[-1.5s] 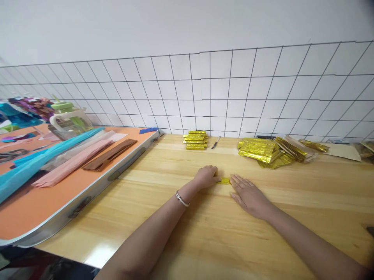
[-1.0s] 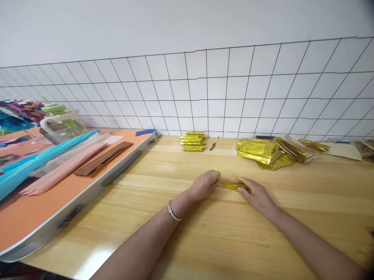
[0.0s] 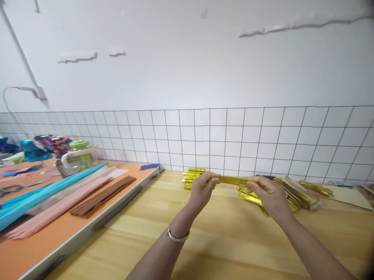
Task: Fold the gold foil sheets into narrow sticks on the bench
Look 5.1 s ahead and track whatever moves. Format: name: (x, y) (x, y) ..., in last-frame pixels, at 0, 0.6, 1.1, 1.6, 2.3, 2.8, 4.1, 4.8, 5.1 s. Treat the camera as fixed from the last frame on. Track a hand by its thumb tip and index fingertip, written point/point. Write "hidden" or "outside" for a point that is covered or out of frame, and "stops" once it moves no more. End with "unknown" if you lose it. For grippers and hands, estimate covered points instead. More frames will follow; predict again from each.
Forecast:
folded gold foil sheet: (233, 180) (230, 180) (239, 180) (234, 182) (233, 191) (231, 186) (227, 184) stops
left hand: (217, 179)/(219, 182) (221, 183)/(218, 186) (230, 188)/(226, 192) (227, 187)/(223, 190) (227, 192)/(227, 194) (227, 186)/(226, 180) (217, 180)/(213, 176) (216, 183)/(213, 178) (217, 184)/(213, 181)
right hand: (250, 184)/(246, 184) (246, 180)/(243, 179) (238, 183)/(235, 188) (250, 176)/(245, 180) (234, 195)/(231, 185) (235, 189)/(236, 197) (234, 193)/(238, 198) (240, 189)/(243, 193) (241, 190)/(242, 193)

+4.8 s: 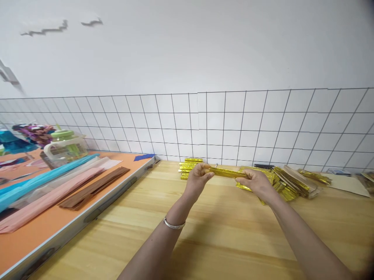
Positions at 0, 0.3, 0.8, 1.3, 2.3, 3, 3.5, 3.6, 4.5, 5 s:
right hand: (239, 179)/(242, 183) (240, 180)/(241, 183) (241, 182)/(248, 186) (241, 181)/(246, 184) (241, 180)/(242, 182) (241, 177)/(239, 164) (243, 175)/(237, 172) (243, 175)/(237, 173) (242, 174)/(242, 174) (240, 177)/(238, 179)

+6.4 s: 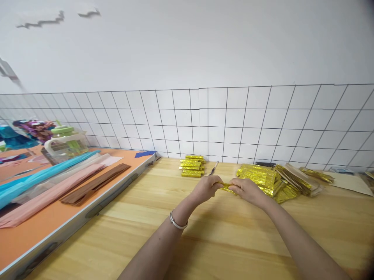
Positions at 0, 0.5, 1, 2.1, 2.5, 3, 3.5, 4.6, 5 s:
folded gold foil sheet: (227, 187) (226, 189) (224, 200) (223, 195) (226, 195) (220, 195) (223, 195) (222, 196) (224, 199)
left hand: (221, 185)/(222, 188) (221, 188)/(221, 191) (218, 199)/(214, 202) unknown
right hand: (230, 187)/(231, 190) (231, 192)/(233, 195) (231, 201)/(237, 204) (236, 195)/(234, 197) (233, 199)/(231, 199) (221, 207)/(221, 193) (230, 207)/(228, 194) (227, 206)/(225, 192) (234, 213)/(231, 198)

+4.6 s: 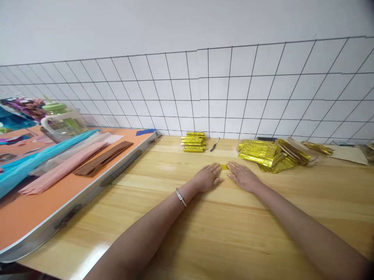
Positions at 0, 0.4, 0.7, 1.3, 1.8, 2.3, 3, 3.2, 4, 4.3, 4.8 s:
folded gold foil sheet: (224, 167) (226, 170) (227, 177) (225, 181) (224, 180) (223, 182) (224, 185) stops
left hand: (222, 180)/(223, 168) (222, 182)/(223, 171) (219, 182)/(223, 180) (214, 179)/(217, 179) (213, 176)/(217, 176) (212, 178)/(218, 179) (217, 184)/(223, 184) (217, 184)/(223, 184) (216, 182)/(221, 182) (218, 185)/(223, 184) (222, 186)/(223, 181)
right hand: (229, 176)/(227, 165) (235, 181)/(232, 170) (239, 183)/(233, 177) (239, 184)/(233, 177) (242, 182)/(238, 170) (240, 184)/(234, 180) (240, 183)/(233, 181) (240, 184)/(235, 184) (239, 187)/(235, 187) stops

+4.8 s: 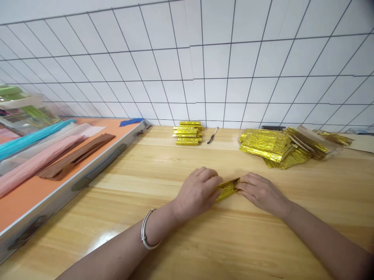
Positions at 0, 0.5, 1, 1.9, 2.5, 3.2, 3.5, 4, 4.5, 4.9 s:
folded gold foil sheet: (224, 189) (223, 188) (222, 187) (221, 188) (220, 192) (221, 197) stops
left hand: (221, 192)/(223, 184) (215, 203)/(219, 199) (211, 205)/(214, 202) (207, 199)/(211, 198) (204, 203)/(206, 202) (201, 201)/(202, 207) (201, 202)/(200, 206) (203, 205)/(208, 206) (210, 219)/(216, 209) (213, 225)/(217, 213)
right hand: (241, 191)/(236, 188) (241, 191)/(236, 188) (241, 192)/(237, 189) (242, 190)/(238, 190) (240, 192)/(239, 195) (240, 199)/(244, 203) (240, 198)/(244, 203) (239, 198)/(246, 201) (239, 196)/(246, 201) (242, 197)/(245, 197)

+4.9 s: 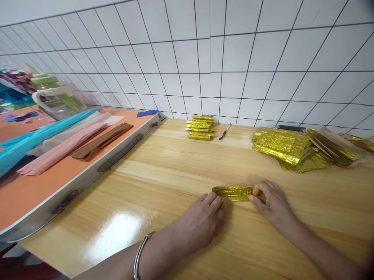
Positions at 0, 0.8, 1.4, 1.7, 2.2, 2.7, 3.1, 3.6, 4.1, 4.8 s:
folded gold foil sheet: (233, 194) (231, 193) (232, 194) (232, 193) (232, 193) (234, 194) (236, 200) (237, 204) (233, 184) (230, 172)
left hand: (223, 218)/(227, 208) (226, 217)/(228, 206) (222, 221)/(228, 203) (229, 219)/(228, 208) (223, 223)/(227, 204) (224, 219)/(229, 204) (221, 205)/(223, 198) (218, 213)/(227, 196) (232, 177)/(232, 171) (235, 167)/(236, 165)
right hand: (253, 196)/(256, 197) (254, 210)/(239, 199) (261, 212)/(251, 201) (248, 216)/(240, 200) (247, 232)/(241, 206) (258, 229)/(250, 212) (245, 258)/(243, 237) (225, 182)/(221, 178) (239, 167)/(235, 168) (248, 176)/(241, 164)

